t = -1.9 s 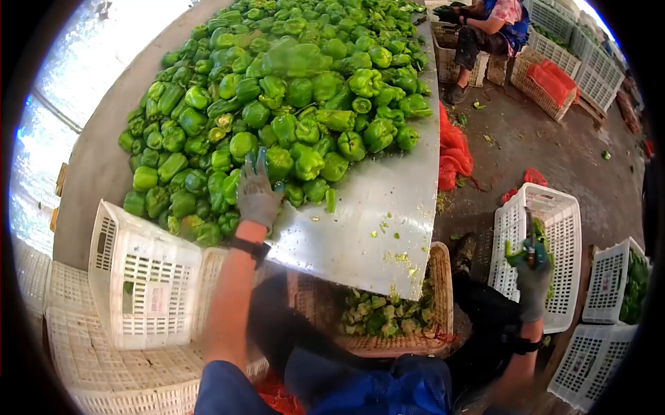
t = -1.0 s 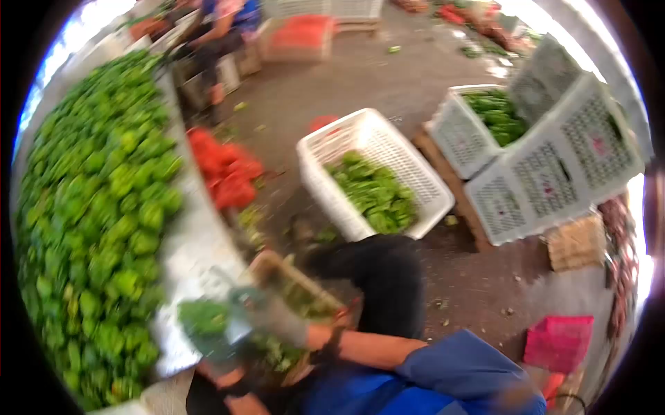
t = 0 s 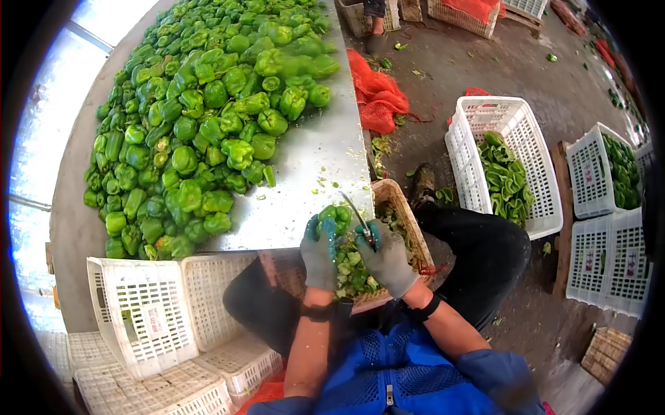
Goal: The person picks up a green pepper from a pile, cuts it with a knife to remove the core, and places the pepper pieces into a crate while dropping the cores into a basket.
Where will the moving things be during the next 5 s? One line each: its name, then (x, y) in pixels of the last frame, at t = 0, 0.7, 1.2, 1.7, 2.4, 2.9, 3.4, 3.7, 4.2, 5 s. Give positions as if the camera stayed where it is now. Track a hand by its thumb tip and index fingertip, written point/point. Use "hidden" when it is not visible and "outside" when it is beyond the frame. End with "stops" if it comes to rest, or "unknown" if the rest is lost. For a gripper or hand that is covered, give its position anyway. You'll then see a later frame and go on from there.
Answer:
curved knife: (361, 220) (350, 220) (343, 219) (342, 230) (340, 247) (365, 225) (387, 206) (386, 208) (399, 197) (394, 200)
green bell pepper: (335, 220) (337, 224) (309, 232) (308, 246) (335, 255) (335, 254) (362, 228) (360, 230) (377, 222) (361, 227)
green pepper half: hidden hidden (332, 203) (316, 183) (316, 183) (316, 183) (316, 183) (316, 183) (316, 183) (344, 234)
left hand: (327, 216)/(327, 210) (332, 221)/(324, 214) (307, 232)/(310, 217) (303, 250)/(309, 235) (332, 258)/(337, 244) (311, 255)/(332, 239) (315, 250)/(320, 240) (319, 246)/(319, 236) (300, 205)/(290, 190) (348, 228)/(350, 213)
right hand: (360, 236)/(362, 227) (353, 240)/(351, 233) (340, 231)/(340, 233) (323, 238)/(321, 228) (344, 265)/(347, 255) (350, 278)/(347, 262) (377, 224)/(377, 218) (377, 228)/(376, 220) (390, 218)/(392, 211) (386, 215)/(388, 203)

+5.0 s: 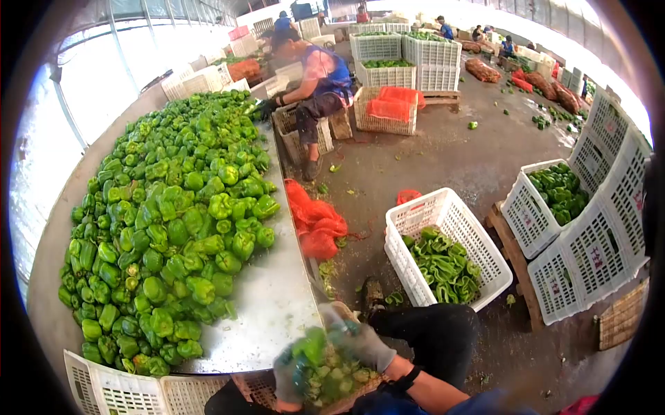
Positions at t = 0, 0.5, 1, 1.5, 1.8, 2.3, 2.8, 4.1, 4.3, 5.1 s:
curved knife: (338, 320) (344, 341) (345, 339) (345, 349) (347, 360) (344, 324) (336, 322) (339, 336) (328, 330) (428, 238)
green bell pepper: (315, 345) (331, 368) (340, 374) (326, 371) (332, 376) (322, 355) (320, 347) (328, 370) (325, 361) (411, 269)
green pepper half: (301, 353) (316, 367) (332, 382) (311, 375) (327, 378) (319, 359) (319, 351) (327, 375) (324, 366) (411, 274)
left hand: (303, 348)/(304, 336) (325, 373)/(331, 357) (340, 384)/(338, 368) (302, 375)/(291, 367) (299, 377)/(279, 364) (294, 373)/(299, 360) (311, 370)/(289, 352) (335, 372)/(317, 359) (326, 370)/(312, 354) (251, 282)/(235, 263)
right hand: (333, 333)/(333, 323) (339, 355)/(339, 325) (348, 355)/(335, 339) (341, 377)/(336, 358) (349, 385)/(343, 365) (336, 352)/(330, 337) (331, 338)/(330, 330) (335, 353)/(334, 351) (324, 352)/(321, 345) (419, 259)/(419, 250)

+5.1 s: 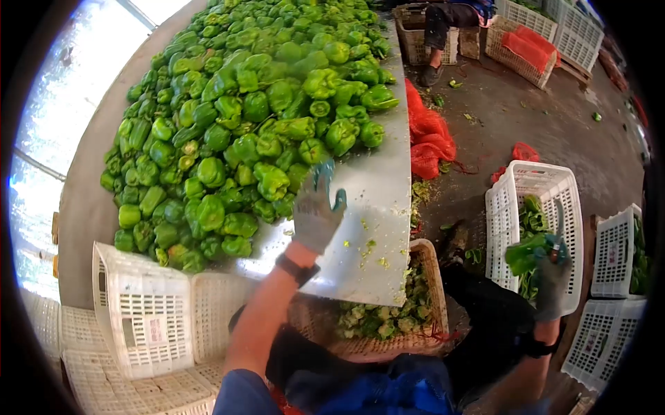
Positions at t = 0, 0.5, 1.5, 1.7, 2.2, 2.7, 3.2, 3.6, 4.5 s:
curved knife: (559, 230) (542, 251) (383, 270) (369, 282) (361, 276) (366, 280) (370, 283) (365, 259) (403, 297)
green bell pepper: (342, 136) (349, 133) (366, 276) (347, 273) (345, 265) (350, 262) (335, 274) (321, 285) (346, 313)
left hand: (341, 191)/(327, 161) (357, 151)/(338, 122) (348, 286)/(347, 270) (330, 281)/(329, 267) (335, 275)/(327, 260) (352, 276)/(333, 254) (327, 268)/(318, 252) (314, 291)/(300, 268) (332, 323)/(334, 292)
right hand: (541, 248)/(543, 237) (531, 264)/(534, 256) (366, 295)/(383, 265) (364, 298)/(369, 278) (360, 289)/(368, 270) (367, 281)/(368, 273) (363, 294)/(367, 295) (352, 278)/(364, 274) (399, 321)/(392, 308)

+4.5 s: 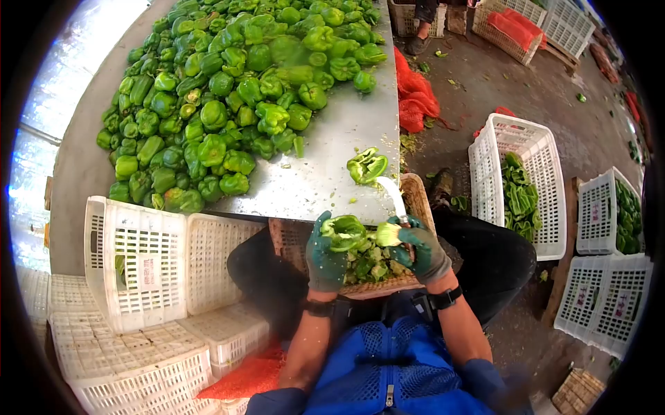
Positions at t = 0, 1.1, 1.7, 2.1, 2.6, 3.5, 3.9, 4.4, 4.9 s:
curved knife: (399, 204) (414, 216) (397, 196) (400, 193) (390, 216) (437, 166) (385, 167) (395, 182) (396, 189)
green bell pepper: (344, 232) (370, 241) (361, 237) (366, 219) (362, 231) (513, 155) (513, 155) (513, 155) hidden
green pepper half: (367, 166) (367, 166) (367, 166) (367, 166) (367, 166) (364, 167) (368, 187) (369, 201) (370, 213)
left hand: (332, 234)/(333, 209) (353, 239)/(357, 220) (314, 227)/(323, 213) (335, 222)/(336, 212) (372, 225)/(369, 208) (363, 173)/(344, 161) (346, 189)/(348, 180) (348, 201)/(346, 188) (343, 217)/(342, 194)
right hand: (397, 228)/(389, 218) (399, 244)/(398, 238) (383, 227)/(379, 221) (385, 210)/(387, 205) (387, 236)/(390, 225) (434, 183)/(439, 182) (379, 183)/(385, 174) (385, 199)/(385, 193) (393, 201)/(388, 203)

